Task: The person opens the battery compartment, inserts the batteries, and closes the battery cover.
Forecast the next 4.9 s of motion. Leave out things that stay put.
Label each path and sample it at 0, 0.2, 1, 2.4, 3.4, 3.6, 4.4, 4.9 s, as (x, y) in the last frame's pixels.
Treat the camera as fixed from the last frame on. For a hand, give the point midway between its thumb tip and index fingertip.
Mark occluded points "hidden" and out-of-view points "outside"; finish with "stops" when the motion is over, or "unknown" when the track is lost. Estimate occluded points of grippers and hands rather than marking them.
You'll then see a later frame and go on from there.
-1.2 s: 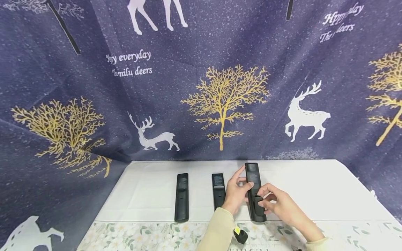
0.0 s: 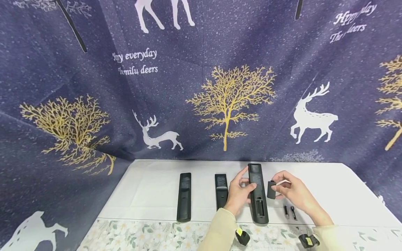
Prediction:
right hand: (274, 185) (274, 185) (274, 189) (274, 190) (279, 196) (280, 200) (285, 211) (286, 213)

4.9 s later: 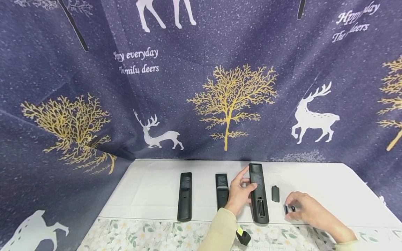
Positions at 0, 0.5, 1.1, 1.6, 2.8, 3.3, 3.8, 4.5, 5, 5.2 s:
small dark battery: (286, 210) (286, 209) (281, 201) (272, 202) (264, 207) (265, 208) (266, 205) stops
right hand: (286, 213) (285, 209) (280, 200) (271, 200) (264, 209) (262, 214) (266, 208) (265, 198) stops

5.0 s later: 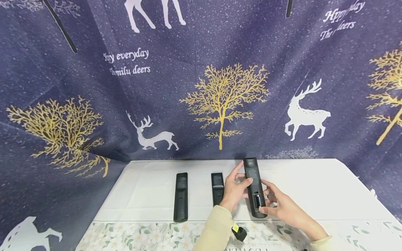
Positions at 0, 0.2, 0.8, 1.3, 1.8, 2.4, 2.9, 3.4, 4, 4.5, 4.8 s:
small dark battery: (288, 209) (288, 209) (288, 209) (288, 209) (288, 209) (288, 209) (288, 206) (288, 205) (280, 203) (269, 197) (264, 195)
right hand: (260, 194) (261, 193) (260, 194) (267, 194) (280, 196) (286, 207) (287, 210) (286, 208) (279, 200) (269, 192) (264, 192)

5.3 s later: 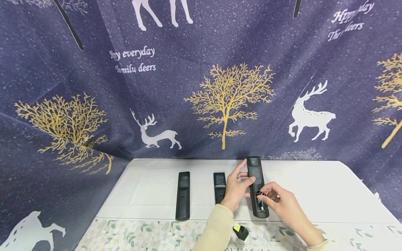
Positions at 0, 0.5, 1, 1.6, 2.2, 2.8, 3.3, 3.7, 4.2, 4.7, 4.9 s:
right hand: (260, 196) (257, 196) (263, 181) (262, 182) (262, 182) (263, 184) (262, 184) (262, 184) (269, 178) (274, 181) (273, 183)

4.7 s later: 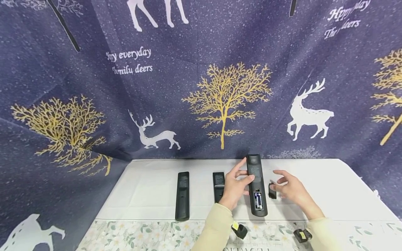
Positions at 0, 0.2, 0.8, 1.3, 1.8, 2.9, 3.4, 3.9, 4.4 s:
black battery cover: (272, 191) (272, 191) (272, 191) (272, 191) (271, 188) (257, 198) stops
right hand: (273, 180) (272, 182) (272, 189) (272, 188) (271, 184) (259, 195) (258, 195) (256, 193) (257, 176)

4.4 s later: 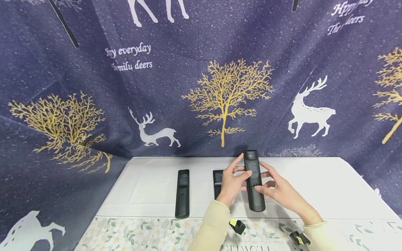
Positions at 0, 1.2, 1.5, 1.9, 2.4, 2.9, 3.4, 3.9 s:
long black remote control: (254, 181) (254, 180) (255, 181) (256, 186) (259, 192) (263, 196) stops
black battery cover: (256, 195) (256, 194) (256, 196) (257, 200) (262, 206) (265, 209) stops
left hand: (247, 163) (247, 162) (247, 165) (251, 170) (255, 176) (259, 186) stops
right hand: (258, 174) (259, 172) (259, 172) (259, 177) (263, 183) (266, 187) (265, 191) (264, 193)

